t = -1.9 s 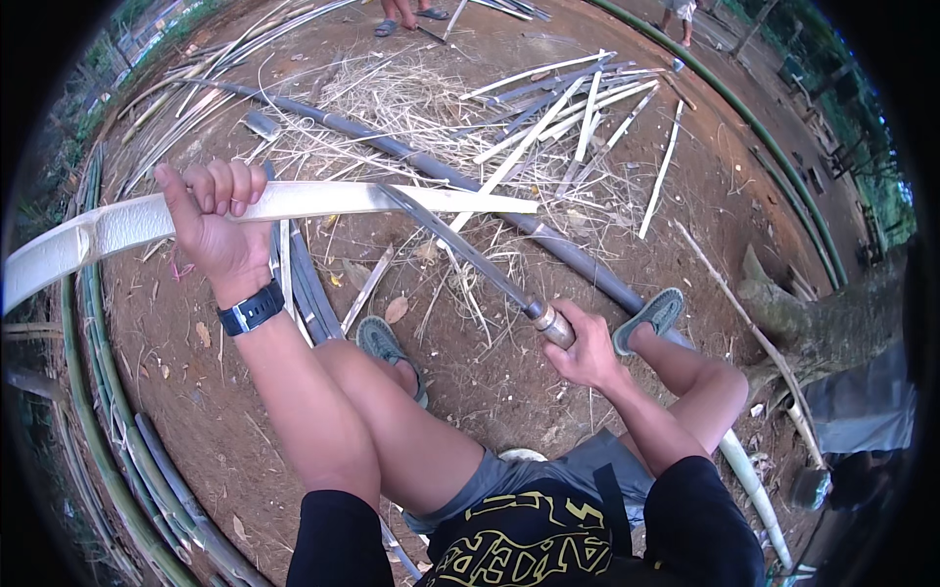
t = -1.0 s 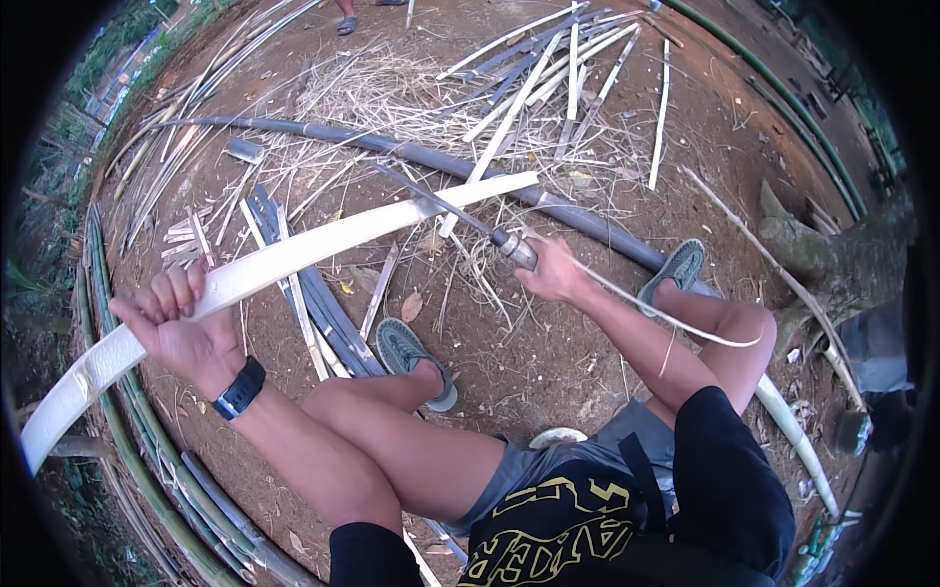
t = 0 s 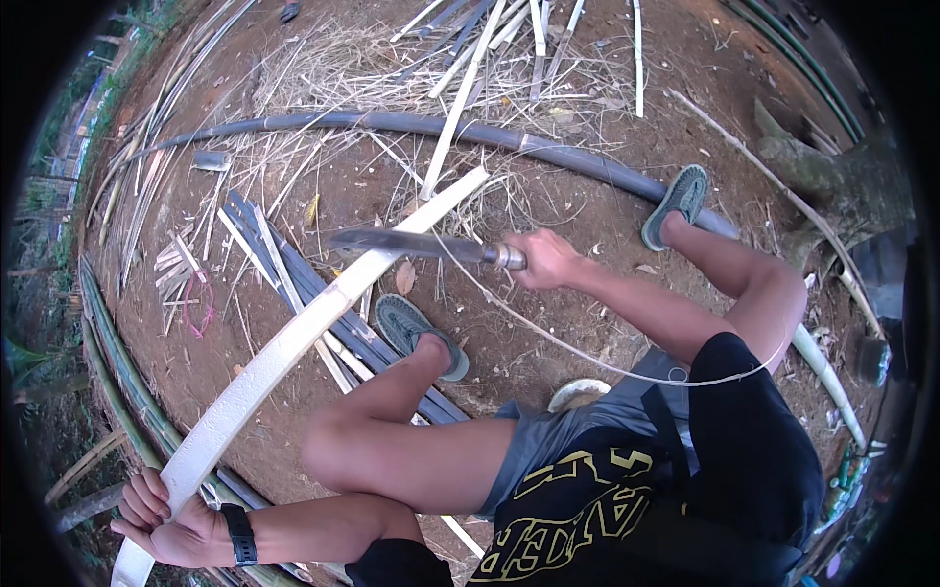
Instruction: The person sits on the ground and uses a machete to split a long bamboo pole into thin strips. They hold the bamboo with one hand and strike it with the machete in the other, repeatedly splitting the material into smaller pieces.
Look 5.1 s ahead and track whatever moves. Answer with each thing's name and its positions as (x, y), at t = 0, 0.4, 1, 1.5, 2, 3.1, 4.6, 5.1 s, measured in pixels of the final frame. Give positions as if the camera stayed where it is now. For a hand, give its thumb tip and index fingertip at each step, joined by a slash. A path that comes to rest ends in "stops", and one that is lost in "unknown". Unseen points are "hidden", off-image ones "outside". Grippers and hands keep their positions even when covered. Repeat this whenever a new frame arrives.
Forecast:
long flat bamboo strip: (257, 379) (272, 370) (278, 350) (248, 394) (255, 408) (238, 385) (276, 339) (278, 339)
machete with wooden handle: (426, 245) (426, 235) (476, 207) (327, 358) (373, 311) (318, 353) (505, 191) (523, 186)
left hand: (113, 518)/(150, 529) (116, 518)/(150, 532) (106, 495)/(135, 507) (116, 545)/(142, 535) (133, 562)/(164, 553) (111, 542)/(143, 530) (103, 495)/(133, 500) (106, 496)/(136, 498)
right hand: (523, 270)/(517, 259) (510, 273)/(503, 259) (528, 262)/(523, 253) (464, 356)/(454, 340) (501, 350)/(484, 329) (463, 359)/(448, 342) (551, 230)/(545, 221) (558, 220)/(557, 212)

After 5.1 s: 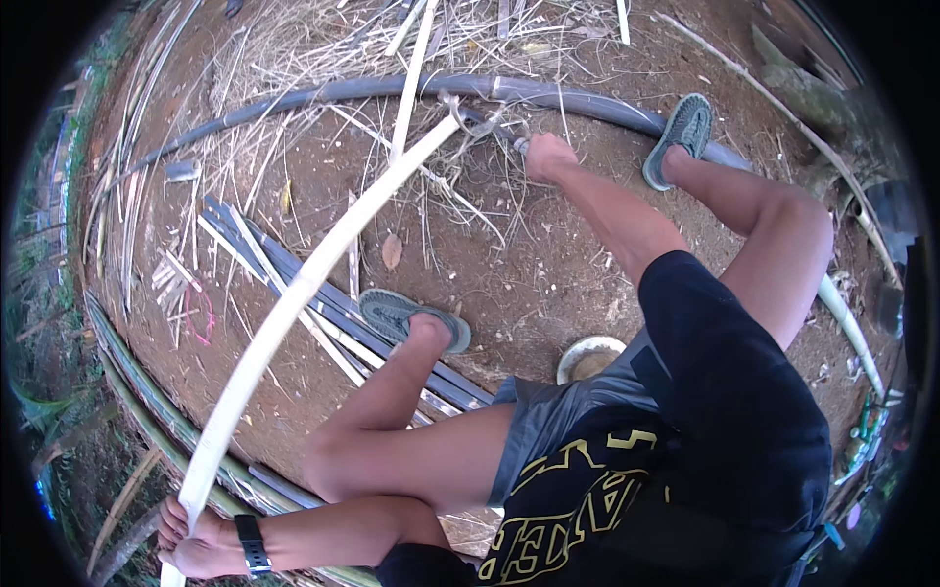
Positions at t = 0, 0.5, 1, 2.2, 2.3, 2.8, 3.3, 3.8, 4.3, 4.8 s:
long flat bamboo strip: (261, 352) (253, 347) hidden (243, 359) (248, 354) (257, 337) (255, 335) (257, 335) (256, 337) (230, 385)
machete with wooden handle: (492, 129) (313, 267) (295, 331) (429, 148) (398, 180) (407, 165) (442, 135) (476, 112) (480, 112) (300, 291)
left hand: (148, 549)/(173, 543) (149, 581)/(173, 559) unknown
right hand: (538, 161)/(536, 152) (459, 256)/(429, 245) (450, 278)/(427, 269) (511, 184)/(504, 177) (503, 197)/(494, 189) (514, 180)/(508, 175) (529, 153)/(525, 146) (537, 141)/(534, 133) (529, 142)/(533, 137) (454, 289)/(444, 280)

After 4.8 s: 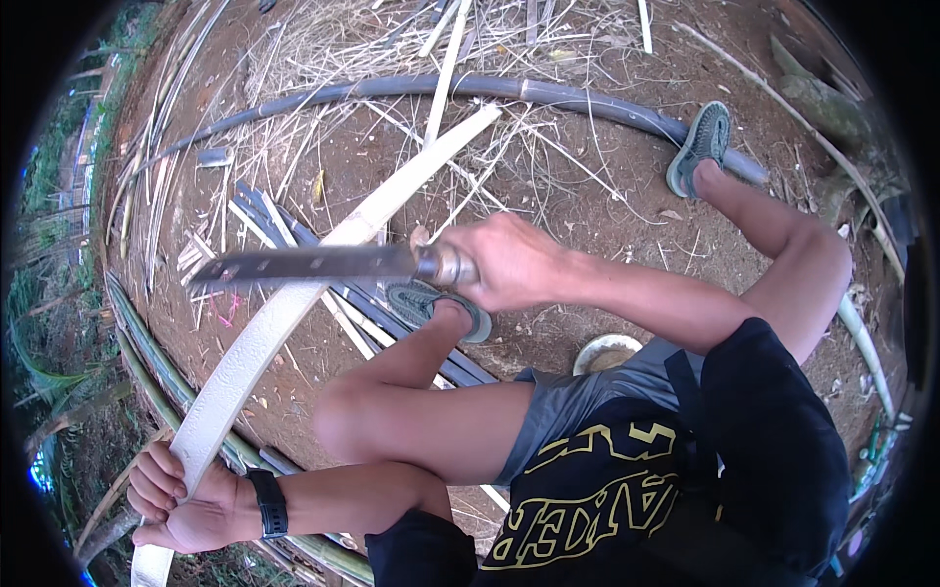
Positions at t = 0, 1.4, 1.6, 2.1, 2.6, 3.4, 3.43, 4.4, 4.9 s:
long flat bamboo strip: (257, 345) (252, 344) (249, 344) (177, 485) (168, 473) (198, 432) (197, 433) (207, 418) (239, 385)
machete with wooden handle: (335, 264) (384, 206) (334, 265) (423, 178) (417, 169) (416, 172) (415, 172) (439, 167) (433, 150)
left hand: (134, 541)/(168, 517) (133, 534)/(162, 503) (133, 543)/(165, 515) (142, 537)/(171, 509) (131, 535)/(158, 507) (129, 552)/(157, 525) (129, 551)/(157, 524) (128, 552)/(159, 523) (137, 563)/(171, 536)
right hand: (480, 273)/(471, 264) (498, 262)/(486, 252) (485, 273)/(468, 261) (489, 231)/(506, 216) (482, 206)/(514, 215) (483, 212)/(514, 222) (483, 212)/(514, 222) (485, 197)/(518, 216) (476, 181)/(509, 205)

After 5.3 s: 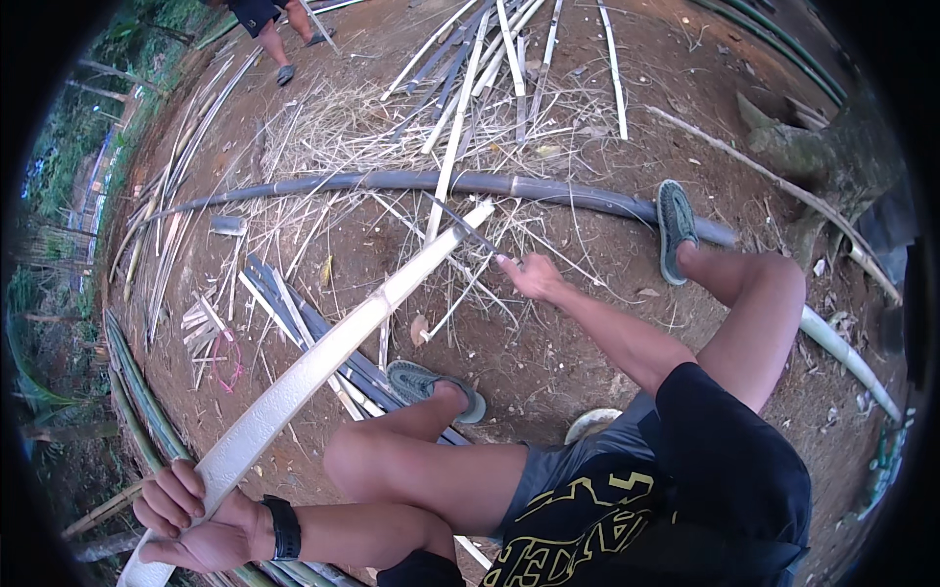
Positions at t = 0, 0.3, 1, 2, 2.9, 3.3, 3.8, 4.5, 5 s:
long flat bamboo strip: (282, 399) (286, 400) (280, 419) (238, 425) (242, 440) (245, 423) (238, 495) (243, 437) (269, 397)
machete with wooden handle: (473, 233) (365, 296) (372, 307) (452, 269) (437, 262) (441, 263) (485, 253) (418, 278) (412, 277)
left hand: (140, 555)/(179, 536) (160, 570)/(184, 539) (176, 585)/(201, 554) (132, 489)/(151, 480) (141, 493)/(177, 501) (137, 488)/(171, 494) (211, 564)/(209, 549) (148, 491)/(179, 509) (149, 483)/(174, 502)
right hand: (494, 258)/(518, 281) (435, 326)/(462, 331) (447, 333)/(482, 338) (515, 315)/(521, 297) (491, 303)/(498, 289) (500, 297)/(499, 282) (530, 298)/(532, 277) (501, 319)/(489, 293) (505, 302)/(485, 285)

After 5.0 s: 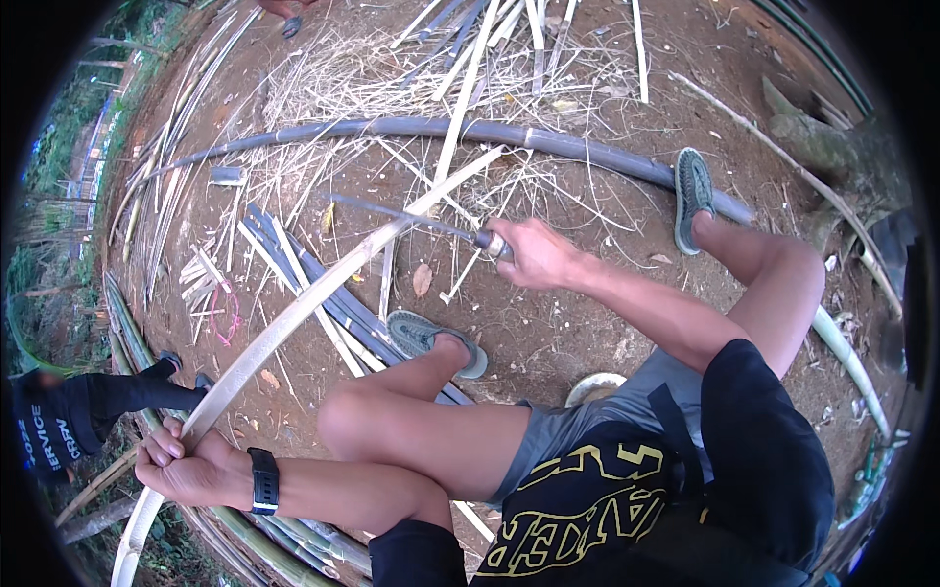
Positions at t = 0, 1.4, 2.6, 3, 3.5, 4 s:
long flat bamboo strip: (264, 346) (274, 342) (170, 481) (176, 480) (251, 379) (248, 346)
machete with wooden handle: (423, 222) (517, 168) (371, 269) (324, 289) (314, 315) (329, 289)
left hand: (137, 445)/(161, 465) (132, 472)/(164, 458) (143, 546)/(147, 517) (148, 541)/(154, 512) (143, 538)/(175, 511) (118, 503)/(152, 483)
right hand: (521, 254)/(501, 235) (555, 207)/(554, 198) (484, 335)/(464, 301) (468, 347)/(445, 320) (470, 352)/(445, 319) (479, 315)/(453, 288)

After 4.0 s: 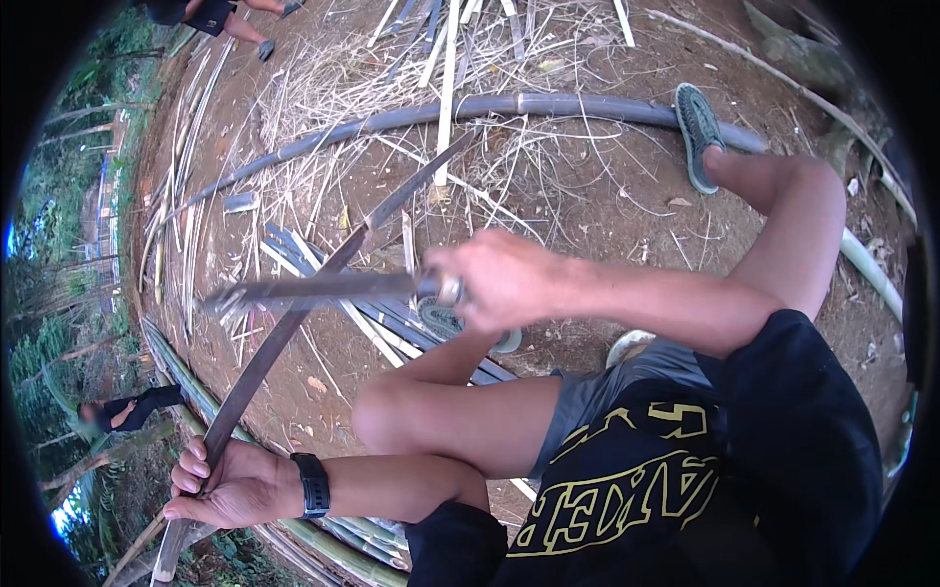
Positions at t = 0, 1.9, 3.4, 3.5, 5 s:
long flat bamboo strip: (267, 355) (309, 329) (207, 316) (190, 184) (553, 6)
machete with wooden handle: (335, 289) (512, 139) hidden hidden (535, 143)
left hand: (164, 513)/(194, 492) (197, 495)/(214, 482) unknown
right hand: (484, 288)/(455, 266) (551, 167)/(549, 160) (491, 189)/(498, 172) (472, 139)/(486, 135) (541, 15)/(534, 37)

